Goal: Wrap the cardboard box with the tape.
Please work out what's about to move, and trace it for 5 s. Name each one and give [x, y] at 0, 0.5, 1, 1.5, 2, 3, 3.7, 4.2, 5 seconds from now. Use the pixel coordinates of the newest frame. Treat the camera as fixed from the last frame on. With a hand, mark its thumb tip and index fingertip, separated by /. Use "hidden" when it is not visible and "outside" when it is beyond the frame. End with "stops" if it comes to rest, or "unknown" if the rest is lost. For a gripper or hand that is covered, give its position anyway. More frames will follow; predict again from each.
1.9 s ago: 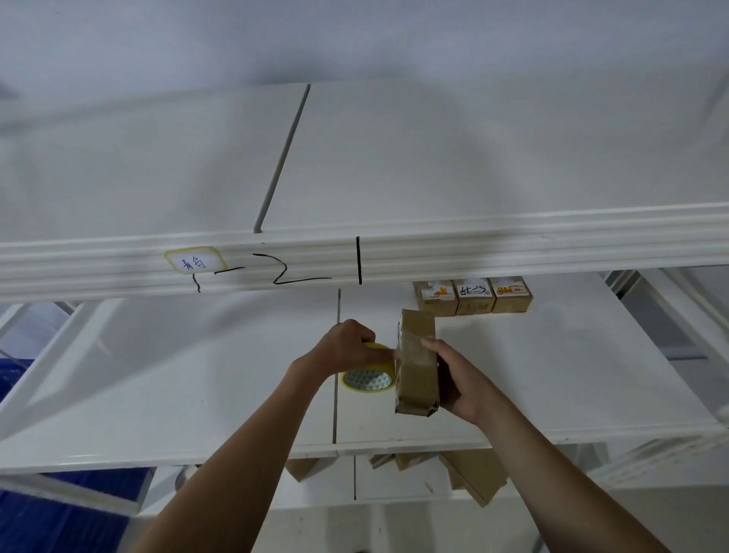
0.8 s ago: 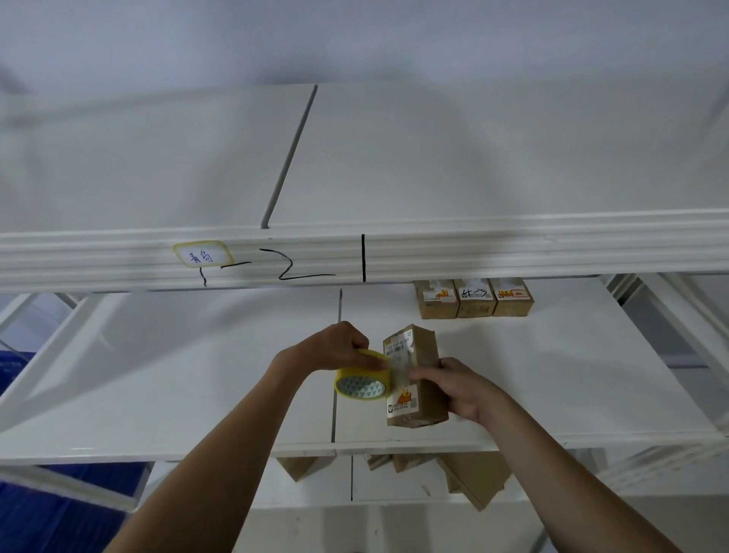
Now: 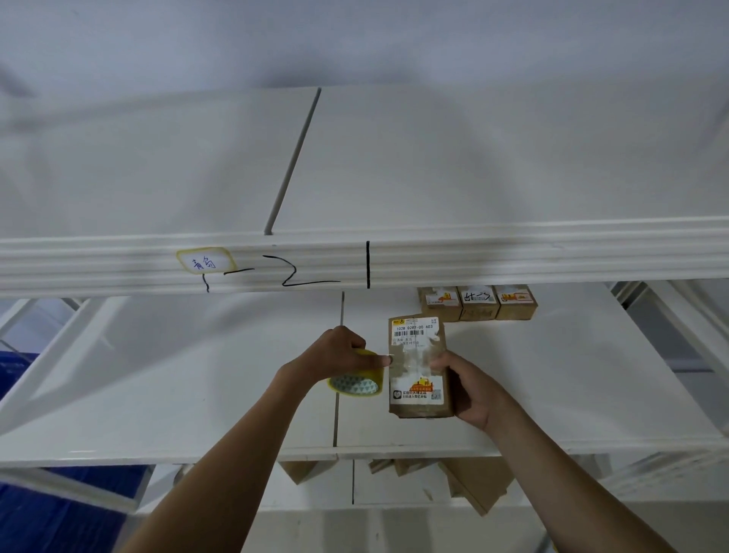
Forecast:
left hand: [387, 356]/[357, 363] [387, 354]/[357, 359] [375, 351]/[346, 361] [381, 353]/[349, 359] [391, 350]/[376, 359] [379, 352]/[360, 362] [387, 355]/[357, 361] [396, 354]/[367, 359] [383, 357]/[356, 364]
right hand: [422, 367]/[410, 356] [408, 351]/[401, 351] [414, 358]/[410, 352] [420, 349]/[409, 346] [432, 334]/[407, 338] [397, 354]/[404, 357] [410, 352]/[406, 356] [410, 344]/[403, 350] [407, 362]/[408, 355]

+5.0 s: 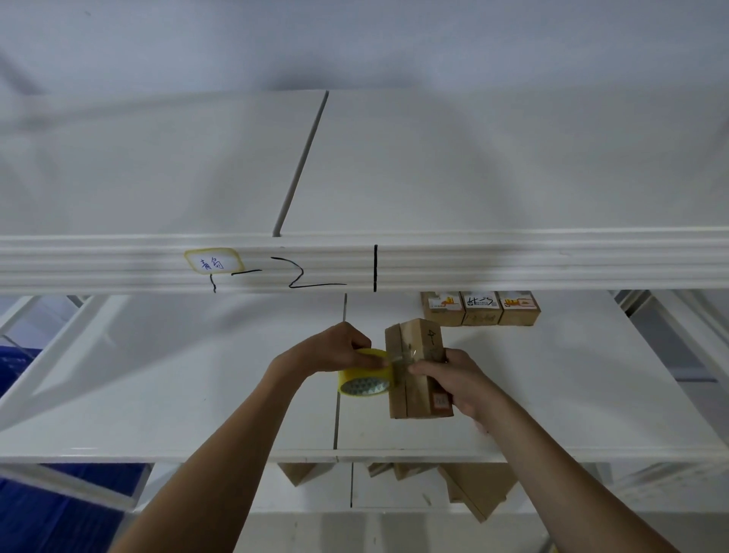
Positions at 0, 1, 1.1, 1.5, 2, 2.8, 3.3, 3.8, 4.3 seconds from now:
yellowish roll of packing tape: [364, 374] [360, 383] [361, 381] [357, 374] [352, 382] [351, 380] [348, 381] [353, 382] [360, 378]
left hand: [385, 360]/[358, 366] [390, 365]/[363, 375] [393, 363]/[372, 373] [389, 360]/[370, 364] [381, 362]/[357, 375] [376, 362]/[348, 369] [379, 362]/[345, 373] [387, 367]/[360, 372] [379, 361]/[365, 371]
right hand: [409, 366]/[410, 359] [418, 362]/[409, 356] [420, 355]/[408, 354] [415, 340]/[404, 354] [418, 347]/[415, 346] [425, 345]/[420, 343] [426, 343]/[410, 346] [414, 343]/[412, 354] [396, 372]/[402, 367]

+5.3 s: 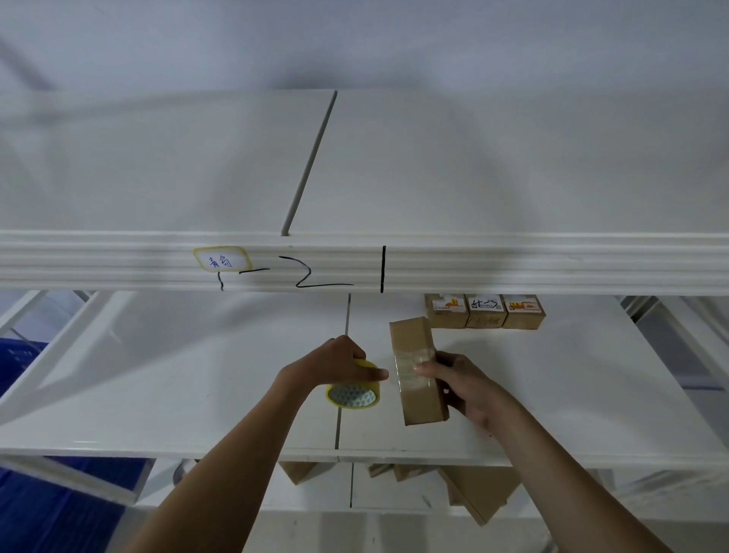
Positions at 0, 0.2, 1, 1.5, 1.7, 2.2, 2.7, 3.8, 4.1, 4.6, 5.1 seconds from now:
yellowish roll of packing tape: [353, 385] [363, 383] [358, 377] [363, 379] [350, 381] [343, 384] [359, 385] [370, 385] [343, 379] [358, 387] [363, 371]
left hand: [386, 369]/[354, 376] [397, 365]/[363, 374] [394, 363]/[368, 363] [380, 363]/[353, 367] [376, 365]/[349, 368] [378, 369]/[348, 374] [387, 365]/[365, 376] [385, 371]/[366, 382] [374, 368]/[353, 373] [382, 371]/[363, 378] [392, 358]/[368, 364]
right hand: [412, 368]/[408, 358] [409, 363]/[404, 354] [393, 362]/[401, 355] [409, 372]/[414, 360] [410, 371]/[412, 362] [416, 370]/[411, 359] [421, 352]/[405, 355] [410, 376]/[417, 368] [410, 367]/[415, 363] [409, 373]/[404, 359] [418, 350]/[406, 350]

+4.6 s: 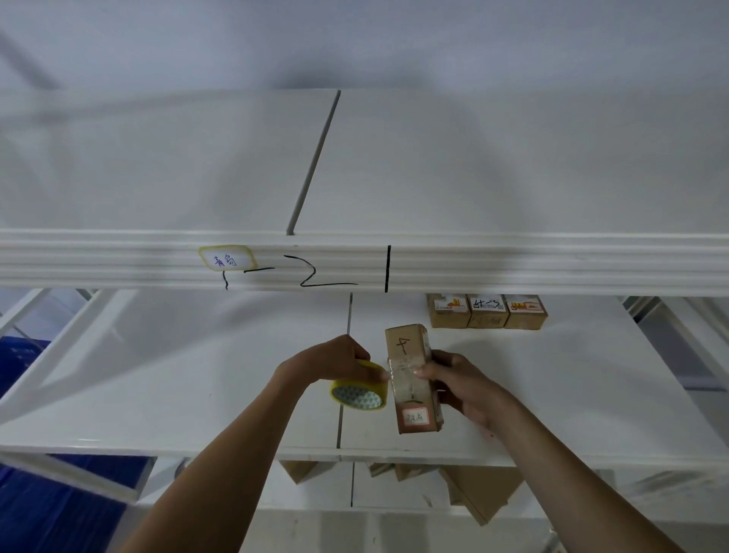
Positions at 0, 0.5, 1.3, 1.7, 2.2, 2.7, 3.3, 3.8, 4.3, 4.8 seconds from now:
brown cardboard box with shipping label: [413, 379] [412, 363] [422, 382] [416, 384] [424, 386] [433, 397] [418, 398] [412, 404] [404, 404] [404, 404]
yellowish roll of packing tape: [360, 387] [365, 370] [352, 389] [353, 390] [368, 387] [371, 397] [347, 393] [346, 397] stops
left hand: [384, 371]/[365, 377] [394, 357]/[370, 364] [382, 369]/[352, 377] [383, 374]/[352, 379] [402, 374]/[369, 378] [395, 384]/[369, 388] [386, 390]/[356, 381] [381, 389]/[353, 381] stops
right hand: [412, 372]/[406, 359] [420, 350]/[408, 350] [415, 379]/[414, 370] [415, 381]/[411, 371] [409, 370]/[413, 369] [421, 381]/[424, 381] [408, 382]/[424, 394] [419, 384]/[433, 391] [483, 392]/[497, 393] [464, 401]/[475, 407]

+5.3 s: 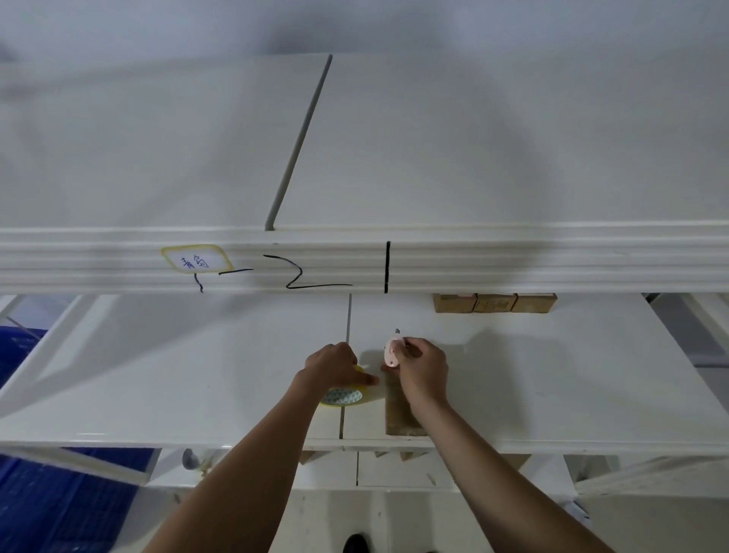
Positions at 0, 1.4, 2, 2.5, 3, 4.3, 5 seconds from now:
yellowish roll of packing tape: [343, 389] [340, 386] [340, 386] [340, 386] [340, 385] [341, 392] [336, 407]
small round pink cutter: [394, 351] [391, 372] [392, 374] [395, 371] [392, 374] [394, 368] [420, 350]
left hand: [378, 377]/[352, 372] [360, 364]/[347, 372] [359, 363]/[345, 377] [359, 365]/[346, 376] [359, 364]/[345, 378] [370, 372]/[369, 372] [341, 367]/[349, 374]
right hand: [397, 343]/[397, 342] [379, 367]/[380, 365] [378, 375]/[377, 375] [381, 366]/[383, 363] [379, 370]/[378, 371] [395, 361]/[394, 364] [419, 346]/[419, 345]

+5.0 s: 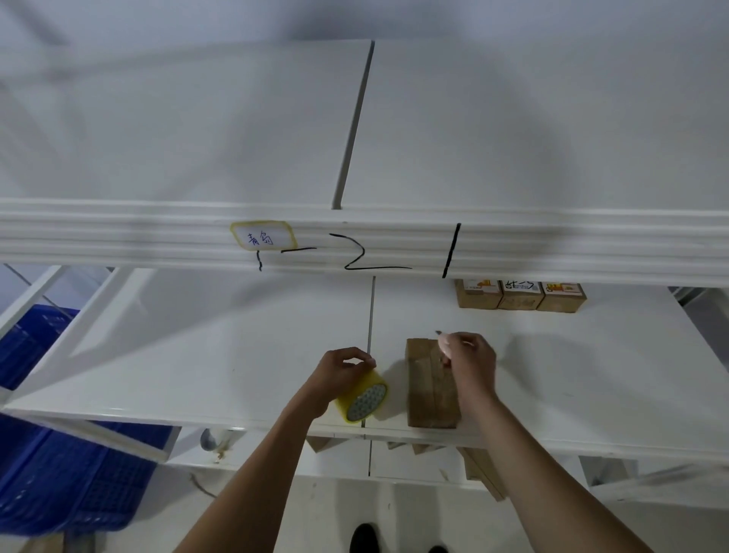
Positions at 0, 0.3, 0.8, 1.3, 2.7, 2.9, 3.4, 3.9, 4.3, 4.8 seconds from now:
yellowish roll of packing tape: [361, 396] [367, 397] [379, 400] [364, 411] [344, 471] [343, 477] [348, 470] [339, 469] [343, 473] [346, 478]
small round pink cutter: [445, 344] [496, 379] [504, 387] stops
left hand: [367, 357]/[374, 364] [364, 366]/[372, 367] [376, 374]/[379, 373] [360, 391]/[366, 382] [344, 432]/[323, 443] [343, 434]/[331, 442] [353, 430]/[327, 447] [340, 437]/[324, 442] [344, 439]/[330, 446] [348, 443]/[334, 450]
right hand: [446, 339]/[446, 338] [492, 374]/[496, 377] [453, 349]/[460, 340] [368, 375]/[368, 377] [350, 414]/[349, 420] [352, 419]/[350, 425] [359, 409]/[357, 411] [348, 404]/[351, 407] [347, 410]/[349, 407] [354, 411]/[356, 410]

